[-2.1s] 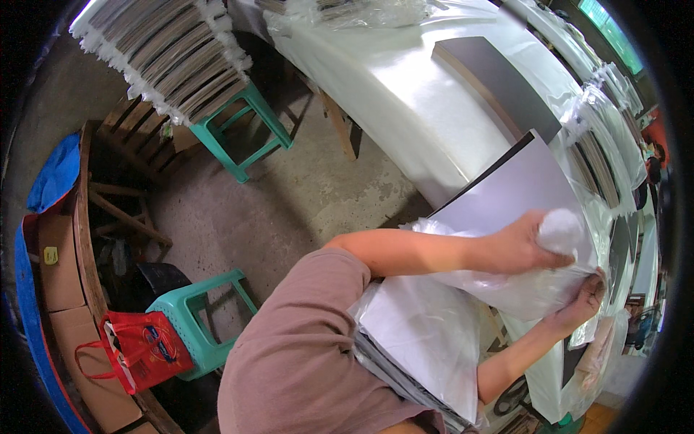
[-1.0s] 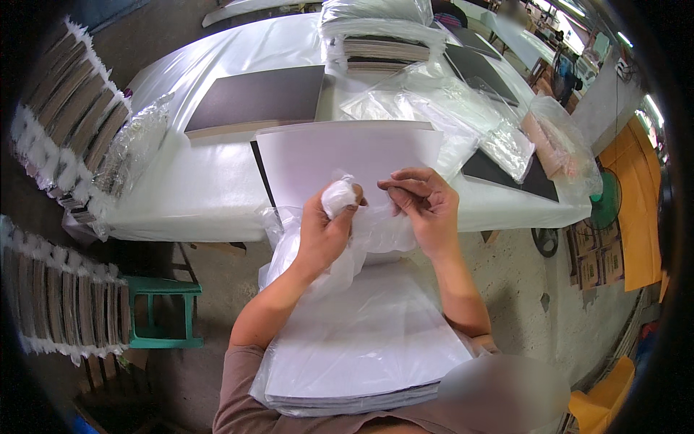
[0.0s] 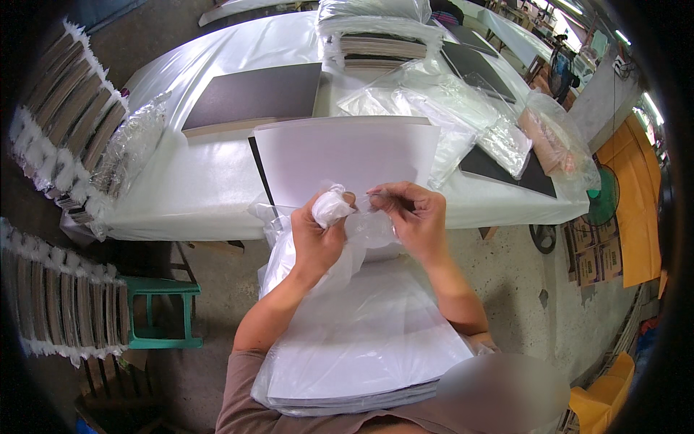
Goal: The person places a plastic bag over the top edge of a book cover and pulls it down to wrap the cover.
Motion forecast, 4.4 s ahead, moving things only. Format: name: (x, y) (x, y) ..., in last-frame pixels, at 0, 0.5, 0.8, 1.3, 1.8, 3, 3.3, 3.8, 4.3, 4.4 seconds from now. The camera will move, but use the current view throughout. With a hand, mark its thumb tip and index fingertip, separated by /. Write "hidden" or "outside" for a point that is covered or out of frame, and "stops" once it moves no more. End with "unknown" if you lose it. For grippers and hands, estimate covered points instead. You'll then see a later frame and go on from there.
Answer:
bundle of clear plastic bags: (323, 233) (327, 221) (315, 267) (284, 268) (278, 274) (286, 218) (271, 222) (272, 306) (283, 259) (265, 277)
clear plastic bag: (371, 226) (372, 231) (410, 237) (404, 226) (396, 228) (363, 151) (348, 162) (379, 227) (370, 316) (363, 334)
black and white book cover: (345, 168) (345, 168) (345, 168) (345, 168) (345, 168) (353, 191) (346, 197) (364, 245) (366, 324) (364, 336)
left hand: (349, 212)/(352, 204) (365, 215)/(359, 198) (322, 309)/(342, 279) (255, 270)/(291, 245) (259, 248)/(286, 230) (257, 167)/(246, 127) (241, 181)/(238, 160) (270, 254)/(272, 238) (290, 259)/(289, 257) (264, 256)/(263, 251)
right hand: (377, 199)/(375, 194) (404, 187)/(394, 212) (495, 139)/(482, 151) (421, 231)/(394, 228) (483, 189)/(451, 166) (448, 169)/(446, 138) (456, 167)/(450, 139) (444, 262)/(431, 243) (402, 258)/(401, 248) (412, 255)/(412, 244)

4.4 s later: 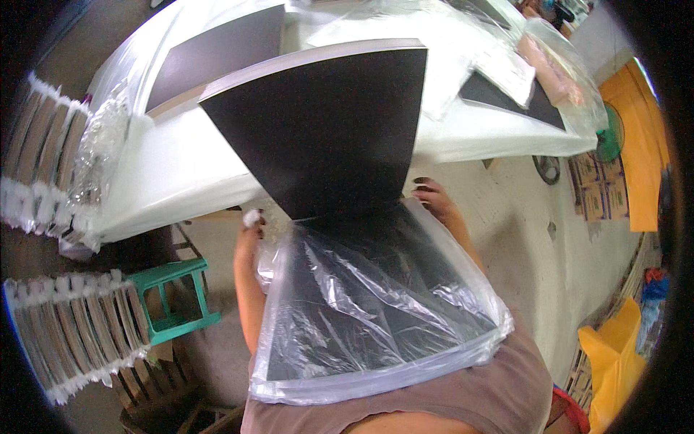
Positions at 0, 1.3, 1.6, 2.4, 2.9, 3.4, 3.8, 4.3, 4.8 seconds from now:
bundle of clear plastic bags: (264, 241) (270, 214) (183, 231) (277, 203) (239, 255) (207, 252) (231, 245) (254, 228) (240, 196)
clear plastic bag: hidden (321, 173) (325, 187) (347, 174) (341, 180) (293, 201) (332, 172) (352, 149) (326, 124)
black and white book cover: (325, 136) (325, 136) (325, 136) (325, 136) (325, 136) (325, 136) (325, 136) (325, 136) (329, 150)
left hand: (258, 219)/(257, 213) (206, 167)/(231, 170) (158, 186)/(152, 184) (329, 153)/(327, 146) (224, 235)/(242, 207) (214, 231)/(222, 179) (207, 230)/(209, 162) (255, 191)/(235, 143) (217, 166)/(205, 120)
right hand: (416, 195)/(415, 183) (360, 117)/(353, 90) (370, 126)/(372, 126) (369, 119)/(363, 129) (455, 80)/(434, 90) (400, 247)/(375, 231) (394, 253)/(366, 234) (506, 156)/(459, 134) (448, 98)/(433, 60)

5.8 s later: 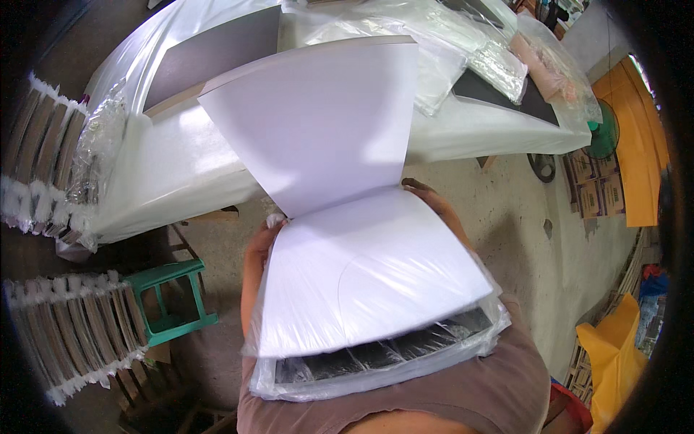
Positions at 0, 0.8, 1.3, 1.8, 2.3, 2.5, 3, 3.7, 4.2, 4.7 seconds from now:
bundle of clear plastic bags: (274, 220) (241, 199) (256, 188) (192, 244) (259, 187) (296, 157) (267, 231) (216, 223) (201, 232) (207, 167)
clear plastic bag: (369, 277) (350, 309) stops
clear plastic bag: hidden hidden (288, 138) (294, 151) (321, 182) (336, 158) (394, 173) (305, 251) (292, 181) (321, 96)
black and white book cover: (369, 277) (351, 304) stops
black and white book cover: (320, 125) (320, 125) (320, 125) (320, 125) (320, 125) (320, 125) (320, 125) (320, 125) (320, 125) (330, 135)
left hand: (284, 221)/(281, 214) (175, 158)/(213, 102) (259, 159)/(263, 151) (123, 223)/(138, 227) (353, 142)/(337, 118) (320, 125)/(319, 117) (280, 290)/(304, 250) (236, 229)/(253, 193) (192, 211)/(193, 171) (211, 141)/(202, 95)
right hand: (406, 194)/(401, 184) (257, 188)/(252, 153) (286, 138)/(285, 128) (380, 86)/(374, 80) (346, 106)/(352, 118) (349, 114)/(355, 141) (487, 53)/(470, 52) (418, 235)/(393, 186) (429, 199)/(390, 135) (437, 86)/(424, 36)

